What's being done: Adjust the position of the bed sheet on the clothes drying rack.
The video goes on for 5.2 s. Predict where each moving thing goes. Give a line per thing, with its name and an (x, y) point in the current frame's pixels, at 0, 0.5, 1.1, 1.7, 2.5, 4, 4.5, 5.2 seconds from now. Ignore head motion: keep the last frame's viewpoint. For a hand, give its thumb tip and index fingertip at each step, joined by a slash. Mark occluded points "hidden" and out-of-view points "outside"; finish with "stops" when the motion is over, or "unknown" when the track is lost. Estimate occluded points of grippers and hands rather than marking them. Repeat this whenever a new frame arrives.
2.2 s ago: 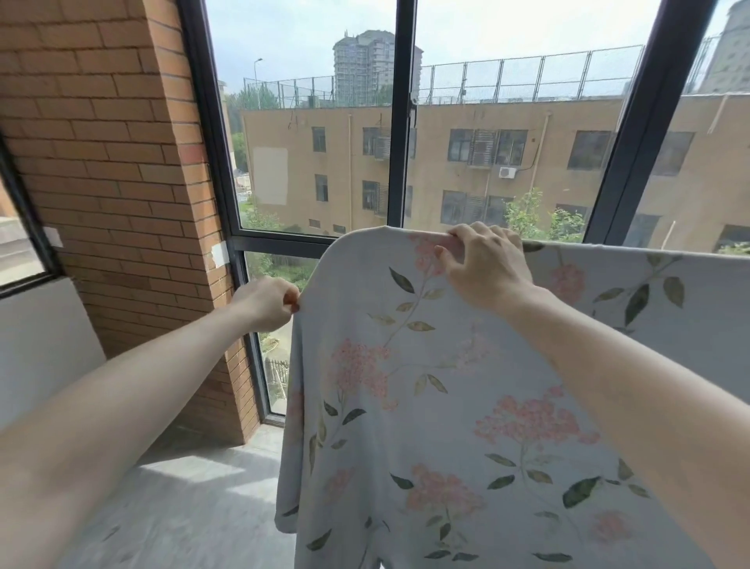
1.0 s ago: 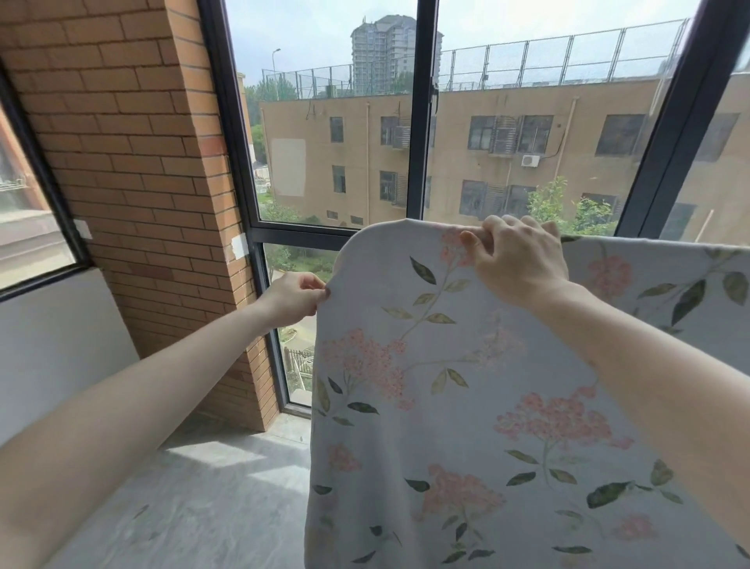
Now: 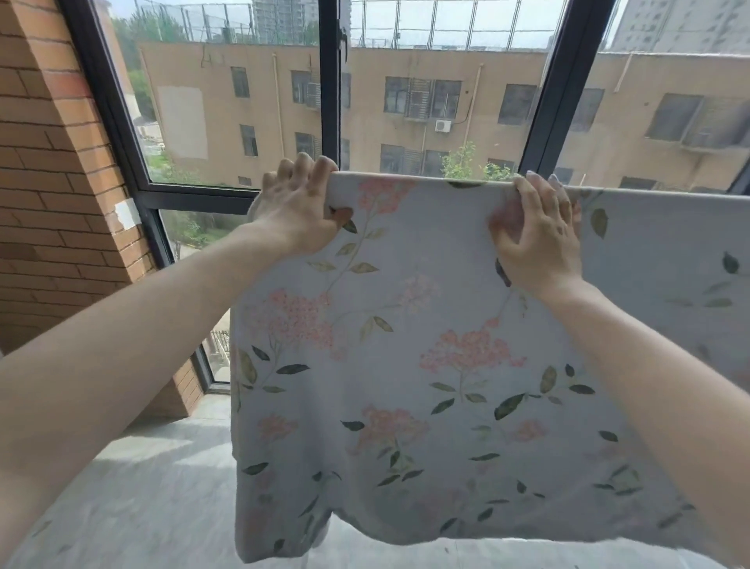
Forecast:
floral bed sheet: (504, 358) (513, 359) (513, 359) (586, 359) (670, 331) outside outside outside
left hand: (345, 210)/(328, 181) (418, 280)/(428, 205) (676, 289)/(690, 209) outside outside outside outside outside
right hand: (498, 218)/(520, 180) (517, 319)/(529, 278) outside outside outside outside outside outside

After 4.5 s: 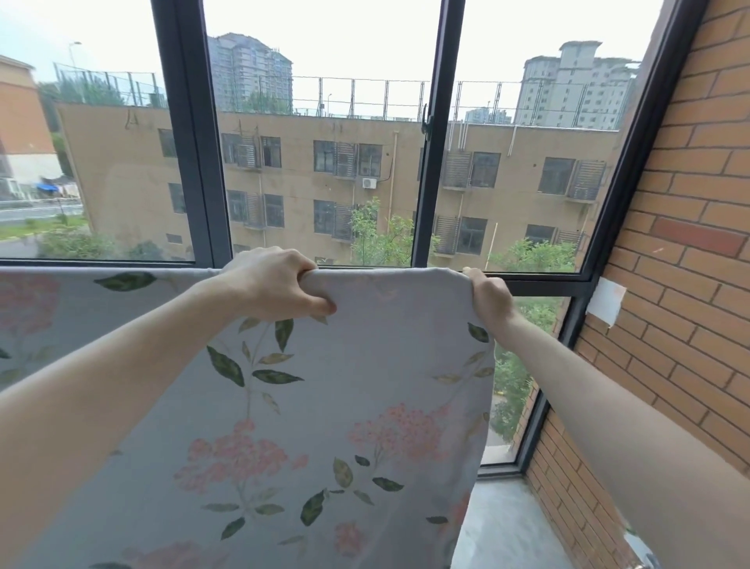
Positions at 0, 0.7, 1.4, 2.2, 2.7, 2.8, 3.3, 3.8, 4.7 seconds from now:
floral bed sheet: (258, 422) (228, 423) outside outside outside outside outside outside outside
left hand: (334, 306)/(316, 295) (324, 302)/(297, 290) outside outside outside outside outside outside outside
right hand: (466, 269)/(467, 296) (400, 248)/(419, 292) (1, 352)/(2, 320) outside outside outside outside outside outside

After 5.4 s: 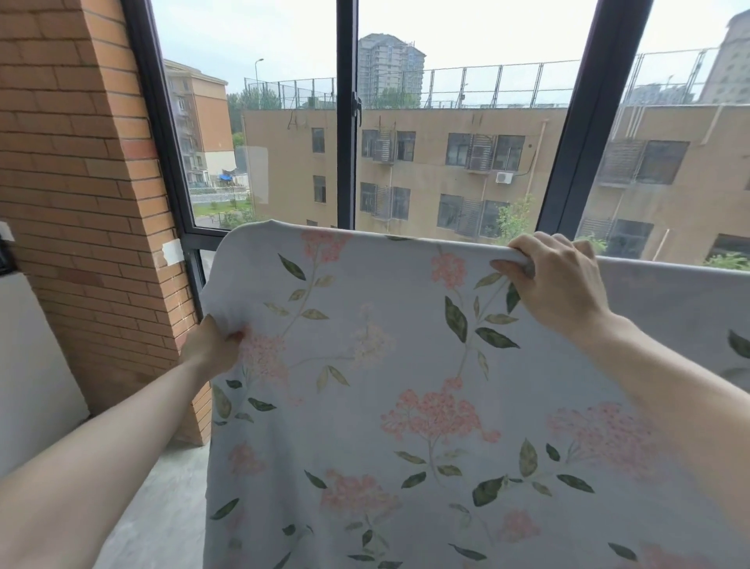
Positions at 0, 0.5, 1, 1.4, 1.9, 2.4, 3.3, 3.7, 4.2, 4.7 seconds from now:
floral bed sheet: (480, 405) (499, 384) (501, 368) (496, 357) (494, 363) (486, 376) (623, 401) (623, 401) (653, 397) (683, 402)
metal clothes drying rack: hidden hidden hidden (399, 458) (401, 460) (352, 551) stops
left hand: (238, 335)/(219, 332) (270, 297)/(252, 292) (294, 276)/(278, 271) (299, 275)/(284, 272) (295, 284)/(280, 284) (323, 302)/(305, 298) outside outside outside outside
right hand: (499, 259)/(512, 257) (515, 226)/(526, 226) (505, 209)/(515, 211) (494, 213)/(503, 215) (483, 226)/(493, 227) (512, 242)/(519, 225) outside outside outside outside

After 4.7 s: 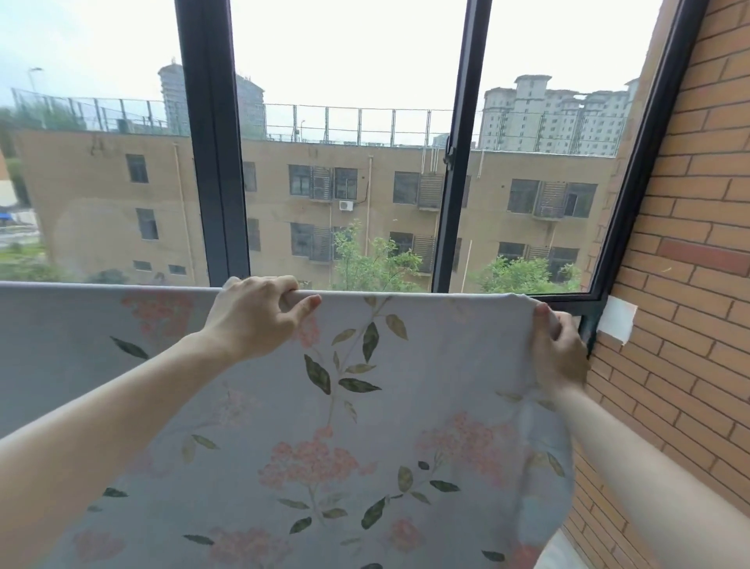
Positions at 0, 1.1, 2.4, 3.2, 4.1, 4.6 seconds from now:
floral bed sheet: (293, 428) (258, 425) (261, 430) (249, 426) stops
left hand: (314, 291)/(287, 308) (306, 262)/(285, 276) (315, 290)/(304, 269) outside outside outside
right hand: (540, 307)/(535, 326) (488, 258)/(495, 293) (441, 280)/(444, 274) (188, 359)/(193, 312) outside outside

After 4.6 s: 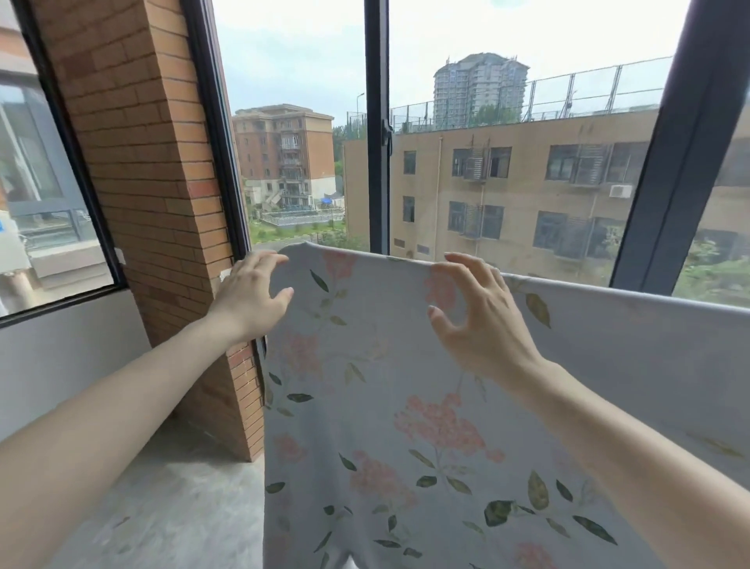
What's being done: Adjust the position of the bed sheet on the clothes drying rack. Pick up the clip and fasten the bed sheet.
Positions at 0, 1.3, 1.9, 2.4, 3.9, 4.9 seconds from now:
left hand: (291, 288)/(284, 258) (343, 373)/(370, 325) outside unknown
right hand: (434, 310)/(434, 268) (419, 391)/(443, 336) unknown

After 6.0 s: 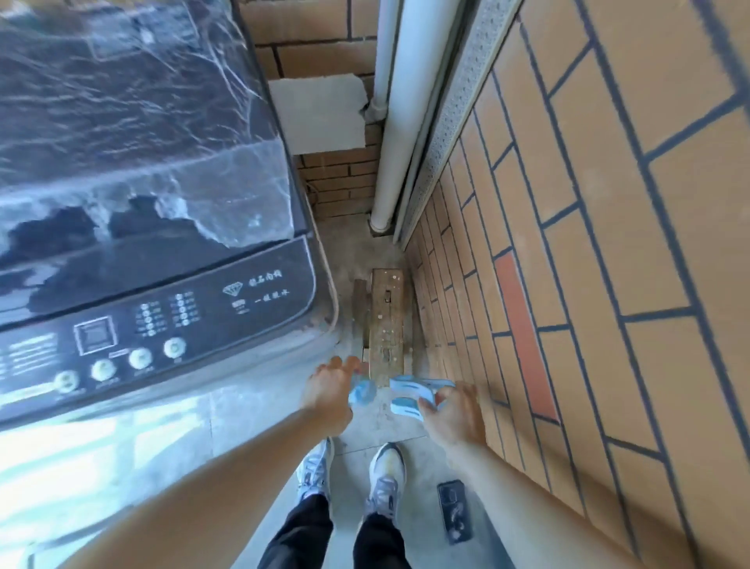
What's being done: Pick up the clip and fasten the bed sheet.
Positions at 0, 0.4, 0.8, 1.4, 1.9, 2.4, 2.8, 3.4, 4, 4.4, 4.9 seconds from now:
large light blue clip: (416, 397) (374, 541) outside outside hidden hidden hidden hidden hidden hidden hidden
large light blue clip: (361, 391) outside outside outside hidden hidden hidden hidden hidden hidden hidden
left hand: (338, 405)/(360, 371) outside/(193, 548) outside outside unknown
right hand: (421, 399)/(430, 407) outside/(417, 494) outside outside unknown

